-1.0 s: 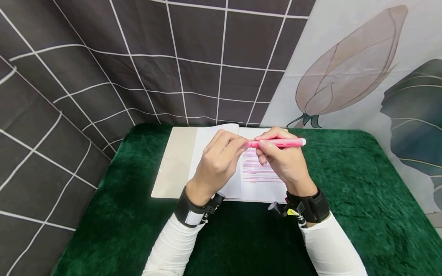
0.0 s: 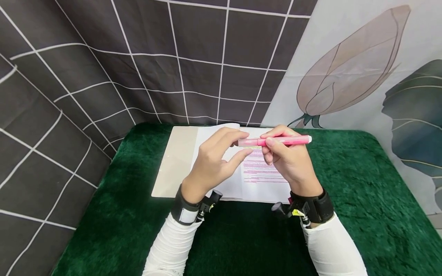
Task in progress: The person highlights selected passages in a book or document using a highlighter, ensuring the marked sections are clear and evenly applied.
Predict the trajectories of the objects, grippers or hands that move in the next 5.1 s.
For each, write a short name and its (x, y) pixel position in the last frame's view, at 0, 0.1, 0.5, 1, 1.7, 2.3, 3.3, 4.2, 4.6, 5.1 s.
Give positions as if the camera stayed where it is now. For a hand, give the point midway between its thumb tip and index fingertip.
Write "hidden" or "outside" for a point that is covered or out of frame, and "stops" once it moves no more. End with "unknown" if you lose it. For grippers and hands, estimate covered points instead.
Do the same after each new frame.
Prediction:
pink highlighter: (275, 141) (274, 141) (272, 141) (274, 138) (276, 130) (322, 122) (328, 133) (318, 154) (316, 156) (313, 149)
left hand: (253, 144) (252, 144) (252, 146) (253, 146) (253, 142) (212, 138) (165, 148) (162, 156) stops
right hand: (267, 139) (267, 138) (265, 140) (265, 139) (276, 128) (316, 118) (329, 130) (319, 153) (318, 156) (319, 143)

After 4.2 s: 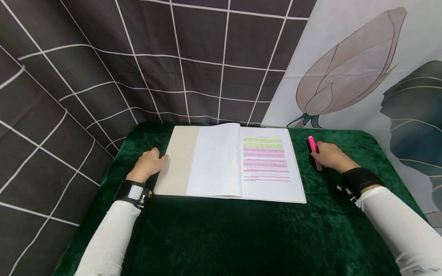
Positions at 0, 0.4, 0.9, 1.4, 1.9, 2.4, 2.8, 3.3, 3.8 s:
beige folder with white pages: (231, 163) (231, 163) (231, 163) (231, 163) (231, 163) (231, 160) (232, 159) (239, 160) (249, 159)
left hand: (164, 154) (164, 155) (164, 155) (165, 157) (166, 157) (167, 152) (172, 144) (191, 137) (221, 151)
right hand: (318, 152) (317, 155) (318, 143) (306, 142) (301, 149) stops

